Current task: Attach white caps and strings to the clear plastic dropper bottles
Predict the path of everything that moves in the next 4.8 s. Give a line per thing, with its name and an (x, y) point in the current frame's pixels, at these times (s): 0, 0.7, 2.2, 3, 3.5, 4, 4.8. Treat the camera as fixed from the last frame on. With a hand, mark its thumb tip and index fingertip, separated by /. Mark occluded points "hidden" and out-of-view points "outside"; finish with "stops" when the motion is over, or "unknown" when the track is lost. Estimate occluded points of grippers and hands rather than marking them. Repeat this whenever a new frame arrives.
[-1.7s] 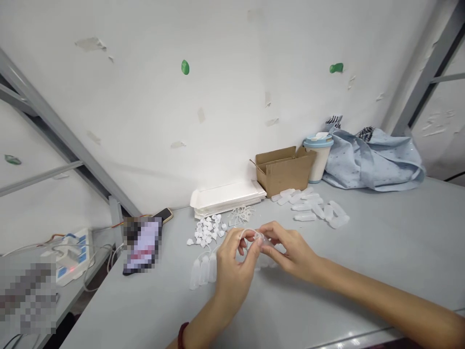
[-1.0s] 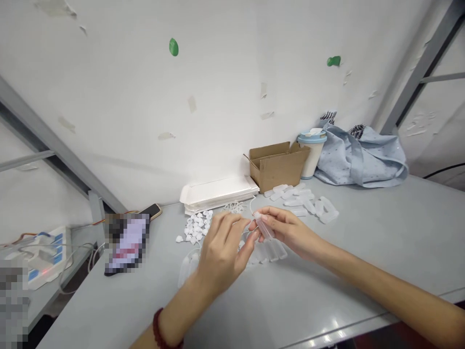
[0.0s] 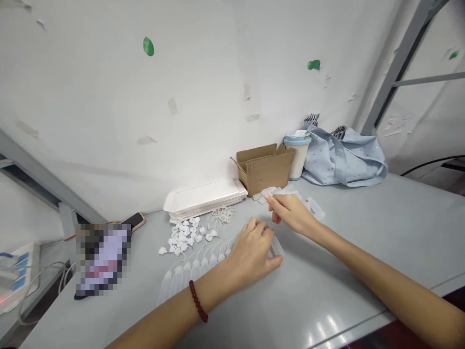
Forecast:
clear plastic dropper bottle: (276, 248) (275, 252) (269, 254) stops
clear plastic dropper bottle: hidden hidden (280, 213) (278, 212) (274, 215) (257, 216) (245, 235)
white cap with string: hidden hidden hidden hidden (208, 218) (213, 212) (227, 229)
left hand: (282, 258)/(277, 238) (282, 263)/(275, 243) (204, 233)/(209, 232) (214, 221)/(212, 216) (206, 217)/(208, 226) (219, 208)/(218, 215) (226, 228)/(227, 230)
right hand: (265, 195)/(272, 215) (266, 195)/(279, 211) (293, 213)/(282, 215) (288, 211)/(279, 213) (279, 217)/(271, 216) (257, 220)/(255, 214) (245, 240)/(238, 231)

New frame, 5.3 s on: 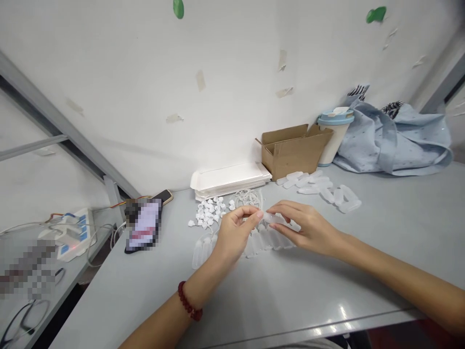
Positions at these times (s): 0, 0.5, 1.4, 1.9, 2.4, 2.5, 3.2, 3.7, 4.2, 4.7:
clear plastic dropper bottle: (276, 219) (275, 220) (281, 227) (280, 230) (275, 227) (274, 225) (271, 220) (283, 194) (297, 223) (297, 232)
white cap with string: (261, 214) (262, 218) (269, 224) (270, 228) (263, 225) (263, 223) (263, 214) hidden hidden hidden
left hand: (264, 213)/(263, 216) (264, 216)/(265, 218) (268, 224)/(275, 226) (270, 230)/(276, 224) (267, 227)/(274, 226) (268, 226)/(274, 226) (279, 235)/(279, 217) (308, 214)/(307, 197) (324, 231)/(314, 219) (319, 242)/(313, 227)
right hand: (274, 224)/(266, 215) (276, 224)/(269, 215) (276, 231)/(272, 222) (274, 232)/(274, 226) (275, 229)/(270, 223) (275, 230)/(271, 223) (272, 223)/(282, 219) (300, 196)/(308, 197) (306, 191)/(311, 198) (301, 205)/(302, 205)

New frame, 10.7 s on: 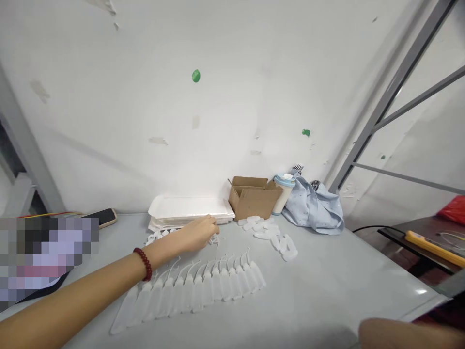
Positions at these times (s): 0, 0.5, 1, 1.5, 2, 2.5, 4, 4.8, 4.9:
clear plastic dropper bottle: hidden (257, 230) (249, 227) (205, 280) (210, 268) (218, 258) (259, 234) (265, 275) (265, 276)
white cap with string: hidden hidden (191, 256) (195, 269) (204, 261) (212, 253) (254, 224) (257, 244) (257, 247)
left hand: (207, 233)/(215, 238) (212, 222)/(211, 229) (189, 257)/(191, 261) (192, 264)/(197, 269) (196, 279)/(211, 259) (198, 285)/(214, 258) (259, 243)/(261, 228) (269, 279)/(267, 265) (269, 280)/(267, 265)

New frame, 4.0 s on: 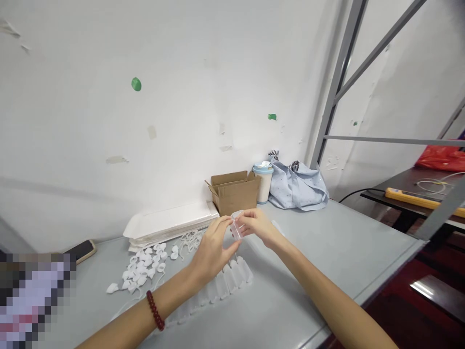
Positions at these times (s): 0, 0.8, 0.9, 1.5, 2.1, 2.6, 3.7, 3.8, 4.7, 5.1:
clear plastic dropper bottle: (235, 230) (250, 267) (251, 268) (250, 263) stops
clear plastic dropper bottle: hidden hidden hidden hidden (245, 218) (243, 218) (196, 279) (196, 278) (193, 279) (195, 268)
white cap with string: (232, 220) (239, 239) (240, 241) (244, 254) stops
white cap with string: hidden hidden hidden hidden (177, 229) (175, 218) (180, 275) (179, 271) (185, 273) (191, 263)
left hand: (237, 238)/(237, 222) (254, 270)/(252, 256) (254, 271)/(252, 256) (192, 243)/(198, 243) (178, 227)/(180, 231) (177, 217)/(177, 215) (176, 278)/(181, 276) (177, 276)/(182, 274) (178, 304)/(190, 277) (187, 314)/(197, 278)
right hand: (238, 219)/(237, 225) (254, 204)/(251, 210) (255, 204)/(251, 209) (251, 219)/(240, 216) (251, 222)/(243, 220) (248, 221)/(243, 222) (195, 289)/(185, 278) (196, 289)/(185, 277) (195, 288)/(183, 272) (197, 271)/(190, 262)

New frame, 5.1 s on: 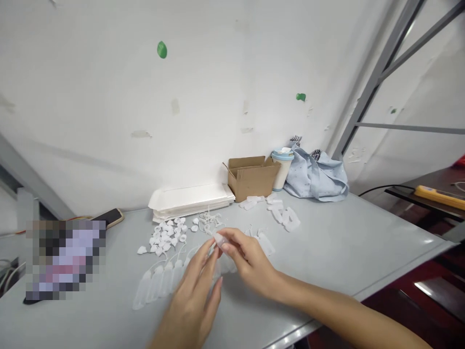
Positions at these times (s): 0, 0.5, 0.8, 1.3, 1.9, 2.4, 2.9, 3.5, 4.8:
clear plastic dropper bottle: (222, 241) (221, 252) (223, 261) (218, 288) outside outside (146, 348) outside outside
white cap with string: (217, 237) (218, 244) (222, 250) (218, 266) (168, 320) (157, 316) (151, 317) (146, 322) (146, 323)
left hand: (214, 279)/(225, 250) (217, 270)/(224, 244) (217, 276)/(227, 253) (209, 295)/(218, 269) outside/(173, 327) outside/(161, 317) outside/(159, 317) outside/(148, 322) (201, 211)/(200, 217)
right hand: (224, 244)/(216, 236) (216, 257)/(217, 245) (216, 264)/(214, 258) (221, 282)/(212, 266) (230, 236)/(228, 237) (231, 231)/(230, 234) (233, 227)/(233, 231) (249, 207)/(246, 210) (257, 207)/(255, 213)

